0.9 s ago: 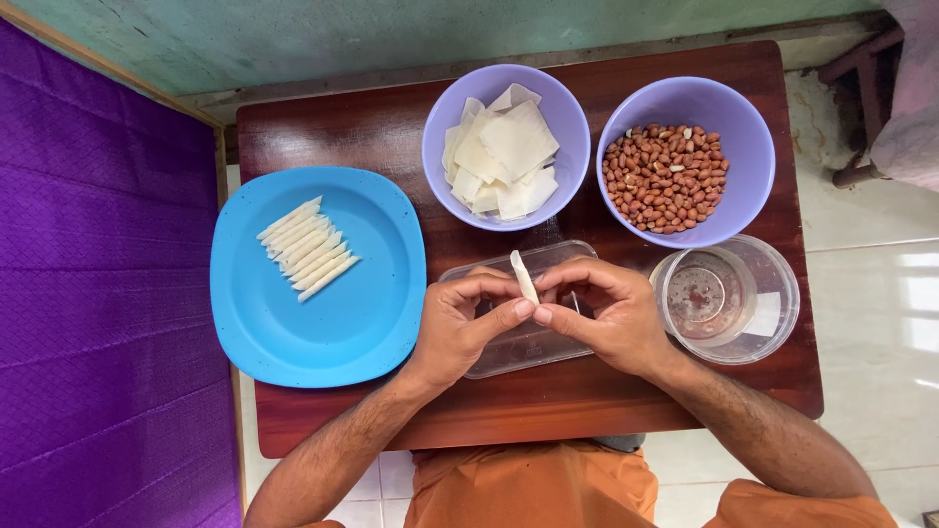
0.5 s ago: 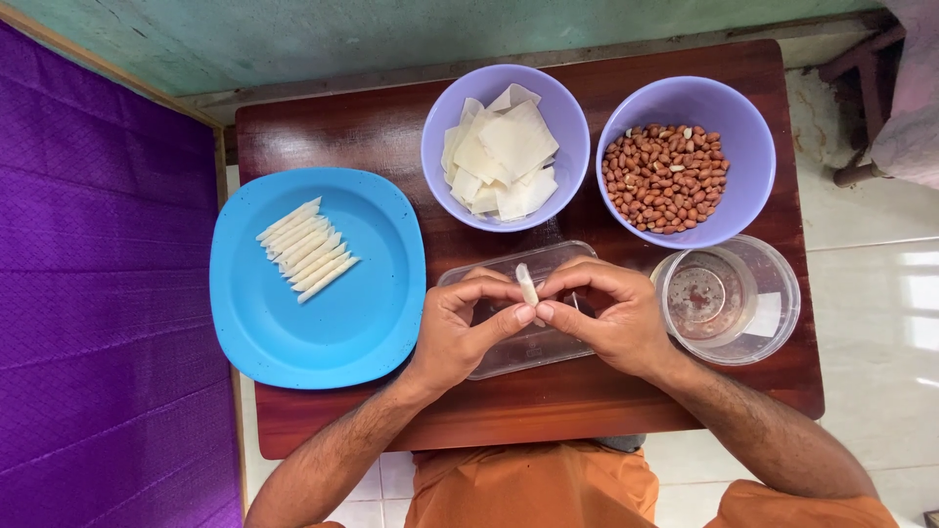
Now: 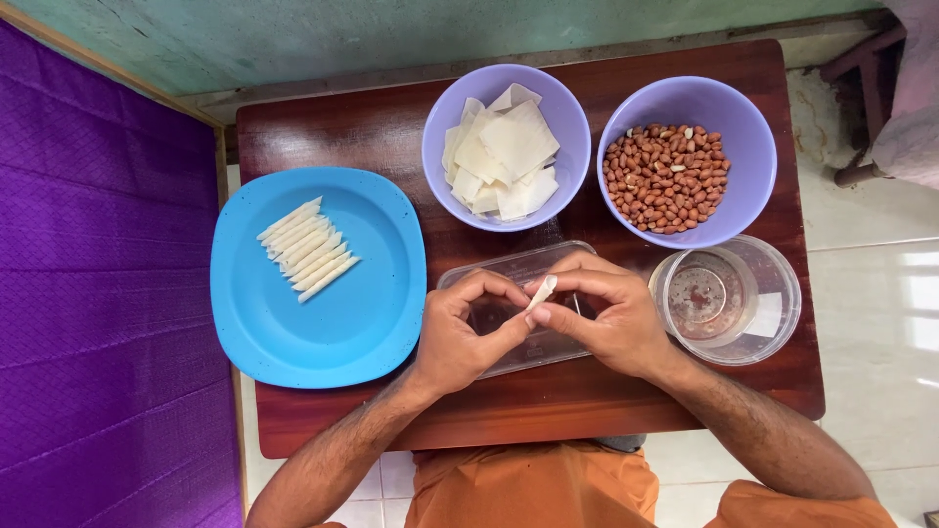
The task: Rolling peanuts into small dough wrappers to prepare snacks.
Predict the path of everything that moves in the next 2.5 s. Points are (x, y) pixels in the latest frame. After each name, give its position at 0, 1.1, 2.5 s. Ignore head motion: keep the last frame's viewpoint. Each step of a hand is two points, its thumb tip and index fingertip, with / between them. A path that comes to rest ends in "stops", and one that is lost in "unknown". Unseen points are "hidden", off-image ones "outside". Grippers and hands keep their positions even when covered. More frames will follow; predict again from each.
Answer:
rolled white dough wrapper: (541, 293) (516, 279) (530, 295)
left hand: (532, 319)/(524, 307) (515, 286)/(526, 269) (537, 317)/(528, 283)
right hand: (534, 313)/(532, 291) (557, 288)/(555, 264) (539, 305)/(541, 288)

